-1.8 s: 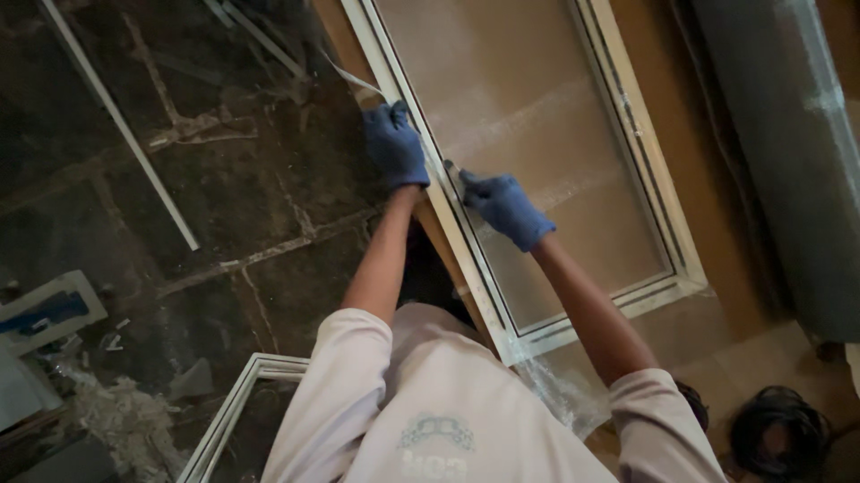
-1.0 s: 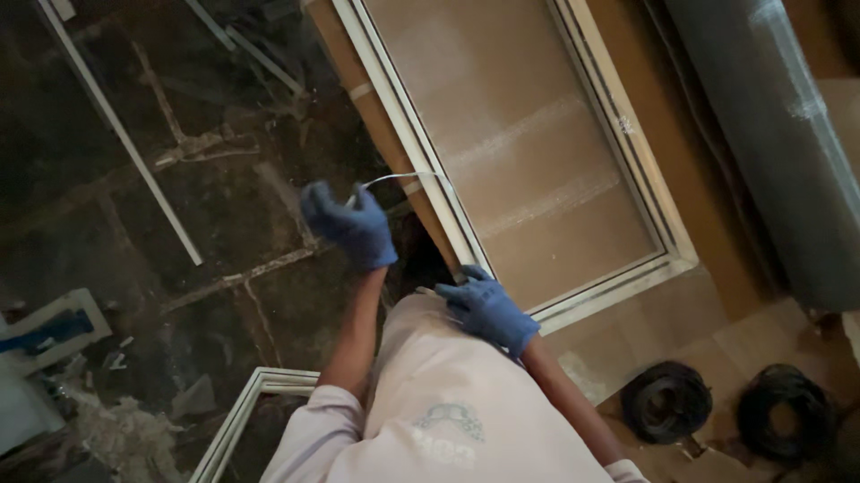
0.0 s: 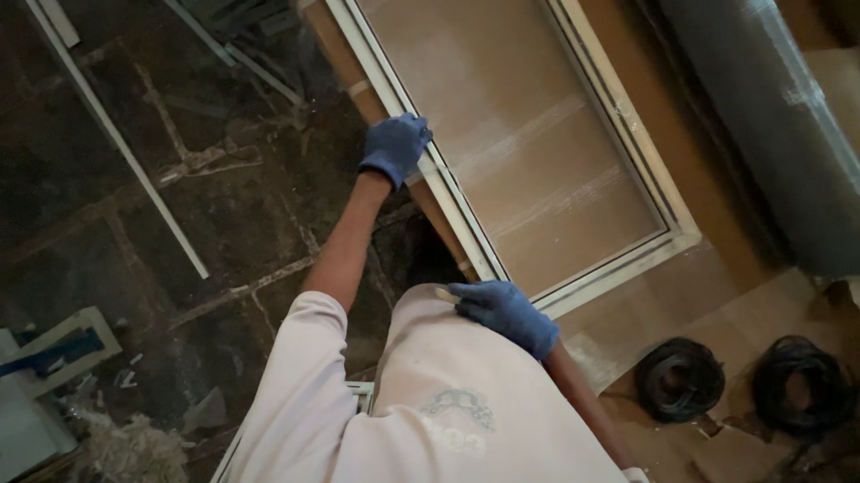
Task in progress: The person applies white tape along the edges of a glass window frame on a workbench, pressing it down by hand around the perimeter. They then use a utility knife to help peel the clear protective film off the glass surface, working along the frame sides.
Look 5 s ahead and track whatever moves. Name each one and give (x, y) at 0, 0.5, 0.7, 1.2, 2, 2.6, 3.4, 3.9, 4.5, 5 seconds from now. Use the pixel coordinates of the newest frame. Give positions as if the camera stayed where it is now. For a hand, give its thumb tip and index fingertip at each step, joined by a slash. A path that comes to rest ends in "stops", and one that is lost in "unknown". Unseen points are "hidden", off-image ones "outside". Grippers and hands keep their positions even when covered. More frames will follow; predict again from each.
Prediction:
utility knife: (449, 295) (454, 289) (458, 287) (451, 285) (455, 281) (483, 177) (460, 180) (477, 215) (504, 259) (525, 246)
translucent white strip: (425, 164) (428, 159) (414, 164) (424, 168) (427, 165) (393, 164) (400, 145) (394, 145) (397, 150) (402, 169)
left hand: (429, 131)/(421, 130) (428, 126)/(426, 130) (415, 109)/(407, 110) (425, 134)/(421, 134) (428, 129)/(423, 126) (437, 162)/(430, 178) (435, 168)/(435, 165) (428, 162)/(430, 161) (428, 150)/(428, 158) (420, 164)/(417, 167)
right hand: (461, 308)/(452, 286) (464, 304)/(457, 280) (467, 301)/(461, 278) (464, 300)/(457, 277) (471, 295)/(465, 271) (491, 192)/(489, 172) (468, 192)/(464, 176) (484, 230)/(481, 211) (512, 274)/(508, 254) (535, 268)/(533, 242)

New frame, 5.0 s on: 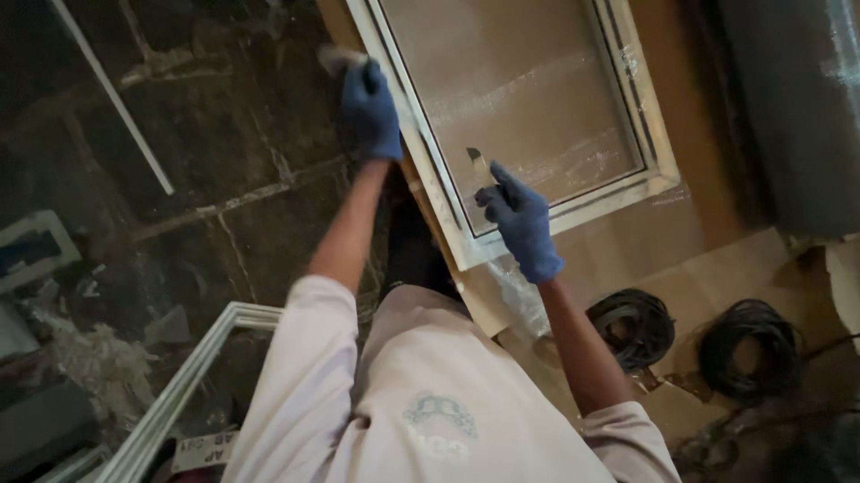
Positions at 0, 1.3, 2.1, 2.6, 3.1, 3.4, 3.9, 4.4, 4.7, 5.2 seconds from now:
utility knife: (484, 170) (430, 114) (449, 162) (474, 224) (479, 243) (504, 260) (504, 224) (509, 211) stops
translucent white strip: (347, 58) (358, 93) (355, 104) (362, 109) (367, 117) (367, 120) (408, 121) stops
left hand: (373, 59)/(372, 64) (402, 109)/(394, 114) (403, 105)/(396, 112) (400, 99)/(393, 106) (400, 94)/(378, 83) (398, 91)/(374, 81) (462, 179)/(436, 196) (447, 181)/(433, 183) (432, 192)/(418, 193) (464, 206)/(441, 217)
right hand: (491, 195)/(493, 166) (434, 118)/(437, 112) (453, 174)/(454, 170) (476, 231)/(476, 229) (484, 258)/(488, 259) (514, 268)/(520, 274) (509, 237)/(502, 234) (508, 224)/(503, 216) stops

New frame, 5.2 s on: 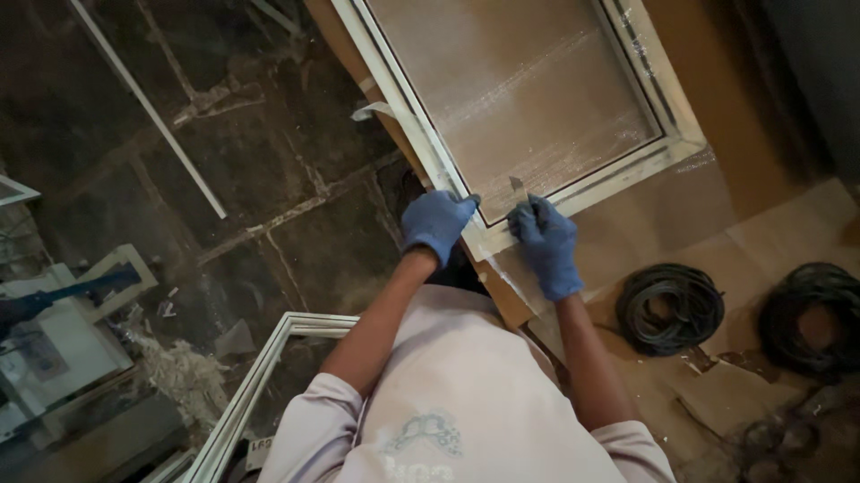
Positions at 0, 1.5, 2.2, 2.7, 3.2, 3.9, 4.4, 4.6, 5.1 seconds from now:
utility knife: (521, 196) (525, 190) (521, 187) (446, 130) (444, 130) (484, 198) (478, 158) (456, 139) (454, 137)
translucent white strip: (403, 121) (406, 123) (401, 127) (394, 117) (383, 110) (395, 113) (400, 118) (392, 112) (386, 110)
left hand: (477, 196)/(457, 209) (467, 184)/(471, 180) (431, 168)/(444, 179) (426, 146)/(436, 149) (422, 145)/(438, 155) stops
right hand: (522, 205)/(517, 201) (525, 202)/(518, 195) (522, 200)/(519, 193) (448, 133)/(455, 130) (448, 136)/(454, 139) (490, 208)/(491, 206) (487, 174)/(487, 172) (456, 142)/(460, 137) (458, 142)/(464, 138)

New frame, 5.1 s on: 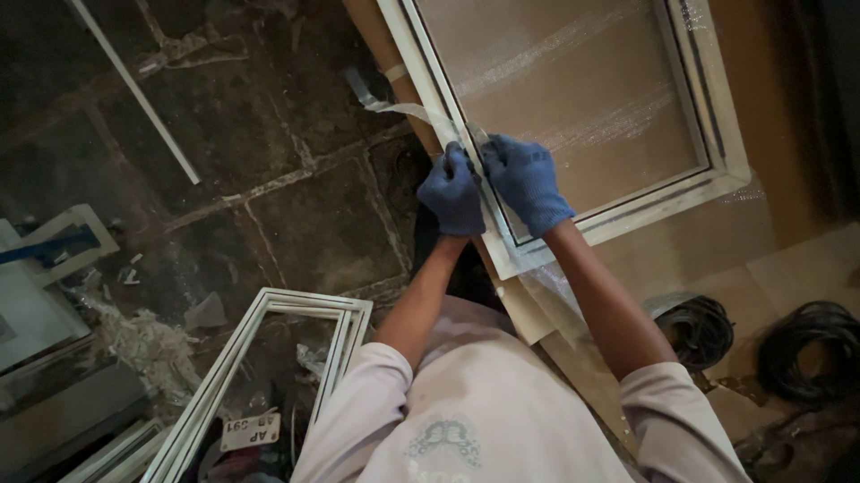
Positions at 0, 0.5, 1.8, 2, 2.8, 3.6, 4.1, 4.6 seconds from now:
utility knife: (481, 140) (479, 142) (509, 230) (499, 238) (497, 258) (596, 311) (638, 382) (527, 244)
translucent white strip: (430, 118) (431, 120) (417, 215) (441, 220) (428, 203) (438, 225) (446, 224) (451, 232)
left hand: (452, 145)/(467, 161) (447, 146)/(456, 156) (426, 261)/(413, 256) (482, 237)/(471, 259) (472, 222)/(464, 236) (467, 241)/(460, 260) (495, 241)/(486, 260) (492, 244)/(489, 260)
right hand: (486, 146)/(490, 141) (482, 153)/(487, 157) (510, 242)/(511, 231) (502, 248)/(503, 237) (499, 276)/(504, 275) (595, 319)/(590, 321) (639, 391)/(626, 389) (533, 262)/(536, 245)

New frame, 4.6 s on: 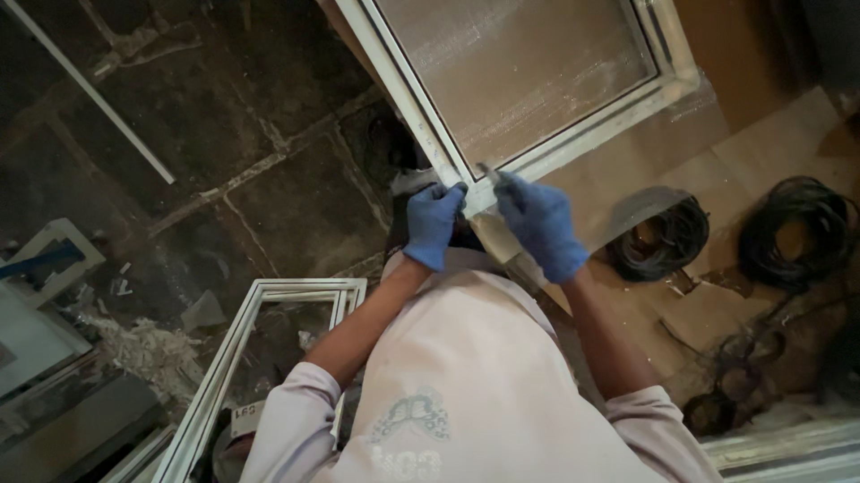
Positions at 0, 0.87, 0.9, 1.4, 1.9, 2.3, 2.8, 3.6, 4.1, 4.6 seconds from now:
utility knife: (492, 176) (478, 203) (477, 203) (513, 217) (485, 174) (476, 199) (474, 202) (490, 212) (496, 153) (482, 180)
translucent white strip: (419, 180) (411, 177) (411, 177) (411, 187) (409, 158) (463, 212) (465, 219) (443, 227) (414, 127) hidden
left hand: (461, 186)/(461, 203) (456, 200)/(445, 211) (456, 203)/(445, 215) (451, 209)/(441, 222) (477, 192)/(452, 158) (464, 201)/(454, 203) (461, 202)/(452, 200) (445, 222)/(438, 225) (450, 148)/(429, 118) (442, 139)/(434, 138)
right hand: (500, 193)/(501, 176) (481, 213)/(480, 208) (480, 218)/(480, 213) (514, 236)/(514, 223) (491, 198)/(491, 166) (480, 218)/(484, 188) (478, 218)/(479, 192) (494, 233)/(497, 203) (499, 172)/(504, 140) (488, 198)/(489, 170)

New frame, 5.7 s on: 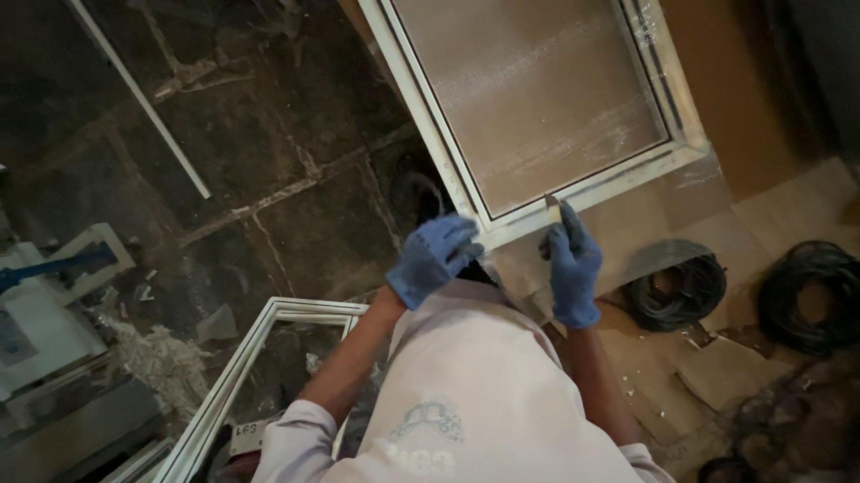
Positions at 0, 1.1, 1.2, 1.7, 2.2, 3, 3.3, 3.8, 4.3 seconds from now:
white window frame with mesh panel: (531, 74) (489, 8) outside outside outside outside outside (541, 121) (541, 121)
utility knife: (554, 212) (565, 193) (556, 179) (519, 136) (502, 118) (533, 190) (506, 221) (520, 245) (514, 220)
left hand: (478, 254)/(477, 227) (404, 68)/(406, 23) (397, 52)/(399, 5) outside outside (383, 28)/outside (422, 125)/(403, 49) (475, 279)/(471, 266) (483, 237)/(466, 228)
right hand: (555, 227)/(562, 203) (563, 210)/(576, 185) (552, 197)/(568, 172) (511, 150)/(532, 130) (494, 132)/(516, 113) (526, 199)/(543, 189) (504, 237)/(515, 219) (519, 261)/(525, 241) (515, 234)/(520, 203)

